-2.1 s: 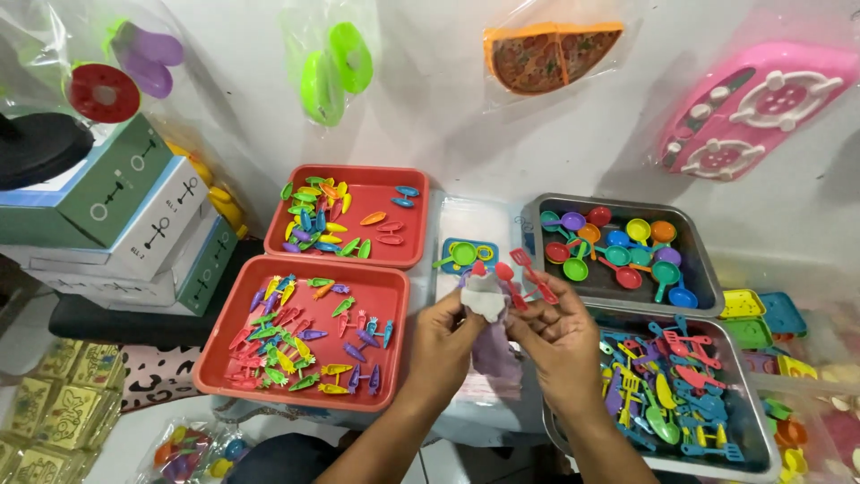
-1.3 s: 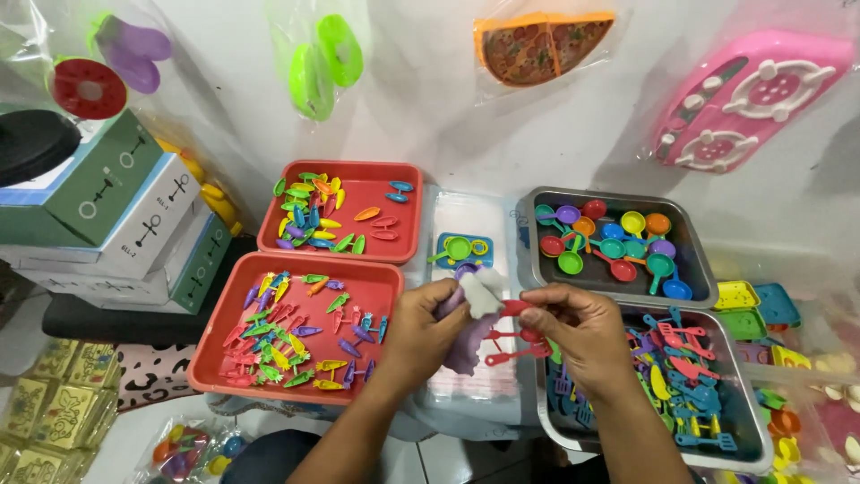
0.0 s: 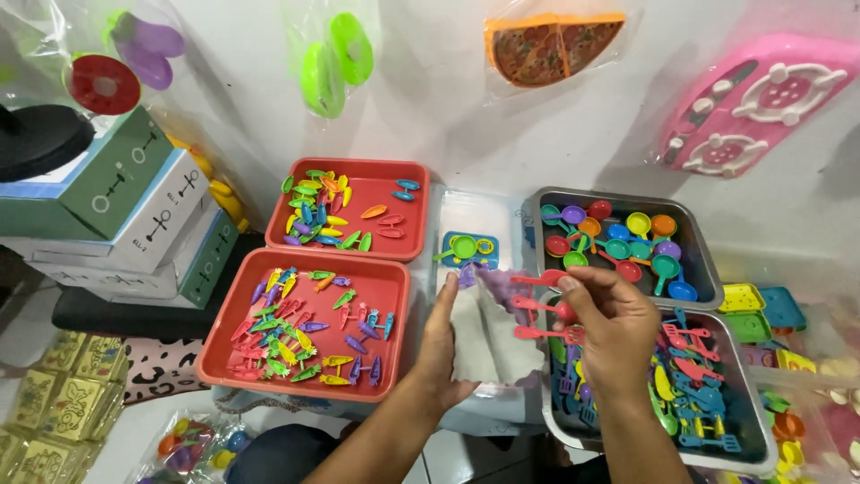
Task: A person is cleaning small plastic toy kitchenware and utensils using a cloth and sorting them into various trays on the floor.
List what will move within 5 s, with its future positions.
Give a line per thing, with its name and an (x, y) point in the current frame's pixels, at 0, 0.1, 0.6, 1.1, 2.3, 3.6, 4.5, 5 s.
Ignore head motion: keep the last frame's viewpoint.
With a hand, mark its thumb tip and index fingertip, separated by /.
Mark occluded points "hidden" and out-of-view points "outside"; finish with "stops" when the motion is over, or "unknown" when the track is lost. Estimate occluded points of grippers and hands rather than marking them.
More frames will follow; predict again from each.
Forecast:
purple and grey cloth: (492, 331) (496, 330) (487, 318) (506, 336) (495, 329) (499, 335) (376, 257) (393, 260)
red toy utensil set (knife, spoon, spatula): (544, 307) (546, 305) (550, 317) (540, 306) (526, 281) (513, 275) (482, 300) (482, 300)
left hand: (449, 278)/(501, 286) (468, 289)/(505, 284) (471, 298)/(494, 292) (471, 299)/(514, 304) (498, 308)/(498, 300) (501, 312)/(500, 303) (348, 245)/(346, 244) (374, 237)/(373, 244)
right hand: (567, 285)/(571, 272) (565, 286)/(568, 274) (571, 288)/(569, 275) (555, 279)/(557, 268) (539, 303)/(533, 295) (535, 298)/(535, 286) (483, 327)/(487, 299) unknown

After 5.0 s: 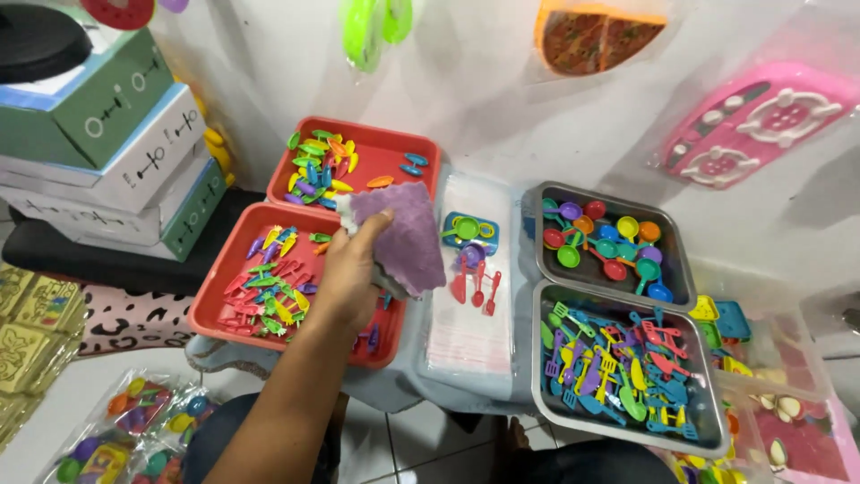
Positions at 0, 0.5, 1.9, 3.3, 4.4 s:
purple and grey cloth: (400, 238) (485, 293) (597, 277) (483, 320) (482, 309)
left hand: (387, 212)/(379, 220) (478, 291)/(477, 281) (504, 269)/(511, 235) (466, 311)/(460, 303) (470, 303)/(470, 298)

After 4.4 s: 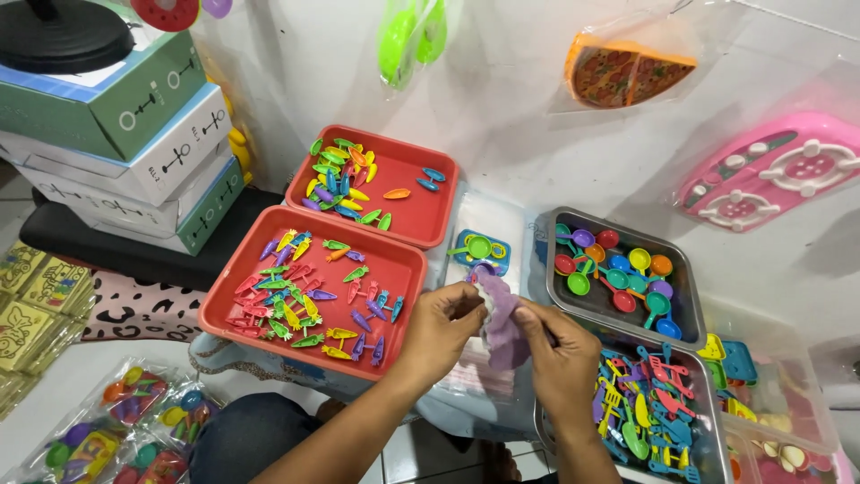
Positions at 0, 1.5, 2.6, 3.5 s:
purple and grey cloth: (500, 320) (504, 318) (599, 305) (604, 303)
small red plastic toy piece: hidden (470, 315) (484, 297) (479, 312)
left hand: (487, 313)/(488, 308) (493, 332)/(493, 295) (499, 306)/(499, 276) (304, 284)/(309, 260)
right hand: (517, 316)/(519, 297) (517, 328)/(508, 310) (682, 299)/(612, 270) (622, 296)/(620, 281)

